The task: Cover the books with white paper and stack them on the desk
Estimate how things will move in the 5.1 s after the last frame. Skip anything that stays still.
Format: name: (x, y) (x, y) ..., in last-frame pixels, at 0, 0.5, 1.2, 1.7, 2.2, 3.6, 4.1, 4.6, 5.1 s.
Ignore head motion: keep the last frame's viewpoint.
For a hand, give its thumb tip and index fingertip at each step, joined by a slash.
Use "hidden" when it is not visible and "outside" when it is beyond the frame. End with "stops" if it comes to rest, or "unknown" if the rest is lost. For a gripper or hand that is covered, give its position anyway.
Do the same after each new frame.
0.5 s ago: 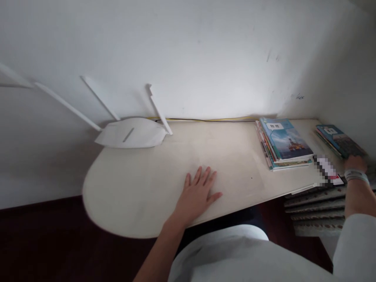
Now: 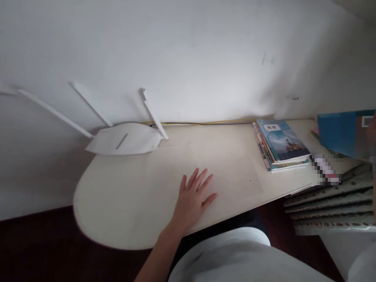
blue math textbook with city cover: (348, 135) (200, 152) (167, 181) (171, 185) (173, 185) (187, 181) (191, 181) (195, 182) (195, 183)
left hand: (216, 194)/(214, 178) (199, 183)/(194, 169) (146, 178)/(144, 168) (150, 182)/(151, 171) (149, 183)/(145, 171) (229, 196)/(236, 189) (230, 203)/(237, 196) (234, 205)/(239, 199) (234, 205)/(240, 199)

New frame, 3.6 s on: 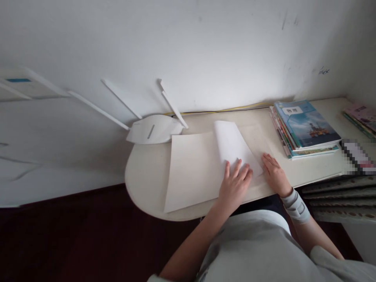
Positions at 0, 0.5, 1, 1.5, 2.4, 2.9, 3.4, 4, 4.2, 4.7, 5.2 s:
blue math textbook with city cover: (209, 166) (212, 167) (216, 167) (216, 168) (216, 166) (222, 167) (223, 166) (223, 167) (223, 167) (226, 166) (217, 167)
translucent book cover sheet: (254, 145) (254, 145) (254, 145) (254, 145) (264, 161) (266, 164) (265, 162) (264, 161) (263, 161) (265, 159) (259, 152)
left hand: (248, 180)/(254, 174) (249, 187)/(256, 181) (253, 189)/(258, 183) (253, 189)/(259, 184) (252, 189)/(258, 188) (245, 131)/(245, 130) (241, 132)/(246, 134) (242, 133)/(250, 134) (243, 132)/(249, 129) (243, 127)/(247, 120) (170, 175)/(171, 166)
right hand: (265, 166)/(259, 157) (265, 166)/(262, 156) (256, 157)/(255, 145) (256, 137)/(255, 129) (256, 130)/(252, 127) (254, 131)/(249, 128) (257, 129)/(254, 125) (256, 129)/(252, 128) (263, 137)/(260, 132) (260, 168)/(262, 154) (246, 196)/(238, 172)

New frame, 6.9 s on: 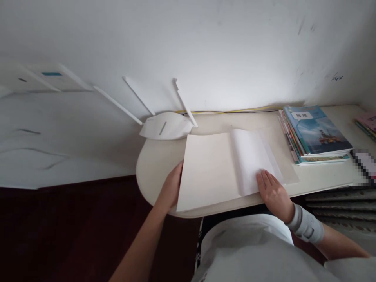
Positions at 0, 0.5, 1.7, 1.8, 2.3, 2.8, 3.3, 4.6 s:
blue math textbook with city cover: (228, 167) (232, 166) (243, 167) (244, 167) (226, 170) (229, 167) (226, 168) (236, 163)
translucent book cover sheet: (271, 158) (272, 156) (280, 156) (280, 156) (265, 156) (263, 152) (264, 152) (254, 157)
left hand: (190, 172)/(188, 159) (192, 166)/(196, 160) (198, 184)/(207, 178) (198, 184)/(208, 178) (175, 194)/(183, 184) (179, 192)/(184, 180) (184, 186)/(186, 173) (199, 178)/(200, 165)
right hand: (263, 187)/(258, 176) (263, 187)/(257, 176) (278, 185)/(275, 176) (280, 186)/(276, 176) (258, 184)/(258, 175) (259, 185)/(256, 174) (234, 192)/(235, 168) (261, 141)/(256, 145)

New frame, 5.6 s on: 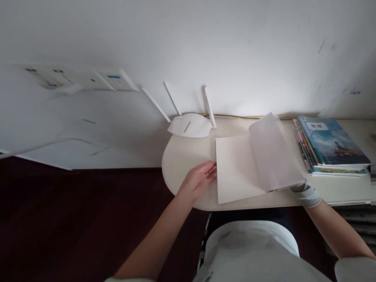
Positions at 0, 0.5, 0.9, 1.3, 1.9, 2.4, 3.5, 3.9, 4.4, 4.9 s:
blue math textbook with city cover: (253, 164) (264, 161) (270, 170) (269, 169) (270, 169) (269, 170) (274, 168) (275, 165) (269, 164) (265, 166)
translucent book cover sheet: hidden hidden (242, 158) (242, 158) (242, 158) (242, 158) (242, 158) (242, 158) (242, 158) (220, 159)
left hand: (214, 164)/(216, 164) (253, 143)/(254, 150) (245, 167)/(243, 154) (235, 177)/(231, 161) (241, 180)/(244, 169) (243, 180)/(245, 168) (257, 191)/(254, 172) (268, 192)/(263, 170) (236, 178)/(233, 162) (229, 173)/(227, 160)

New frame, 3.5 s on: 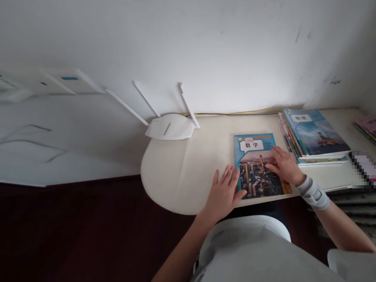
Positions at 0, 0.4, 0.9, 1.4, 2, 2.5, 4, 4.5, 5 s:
blue math textbook with city cover: (260, 164) (262, 161) (254, 161) (251, 164) (247, 166) (246, 164) stops
translucent book cover sheet: (214, 162) (214, 162) (214, 162) (193, 164) (194, 166) (194, 165) (201, 165) (201, 164) (203, 168)
left hand: (243, 190)/(239, 171) (255, 189)/(249, 168) (222, 179)/(219, 162) (214, 174)/(211, 161) (208, 178)/(214, 166) (207, 183)/(211, 167) (209, 183)/(213, 172) (208, 183)/(211, 173) (225, 194)/(234, 184)
right hand: (264, 170)/(266, 153) (275, 162)/(279, 150) (231, 171)/(228, 148) (228, 176)/(225, 159) (217, 170)/(214, 158) (224, 193)/(216, 190) (230, 147)/(235, 131) (224, 153)/(228, 139) (227, 145)/(231, 134)

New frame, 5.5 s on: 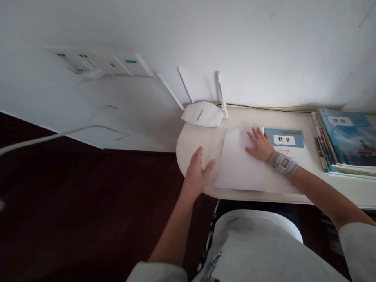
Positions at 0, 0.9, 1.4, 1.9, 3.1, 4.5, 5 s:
blue math textbook with city cover: (266, 160) (277, 158) (267, 160) (286, 159) (267, 168) (269, 162) (266, 165)
translucent book cover sheet: (232, 157) (255, 148) (230, 154) (287, 159) (267, 169) (270, 163) (267, 166)
right hand: (246, 149)/(247, 133) (267, 127)/(266, 119) (245, 133)/(246, 123) (306, 125)/(299, 120) (304, 156)/(306, 148) (283, 136)/(281, 142) (276, 141)/(278, 142)

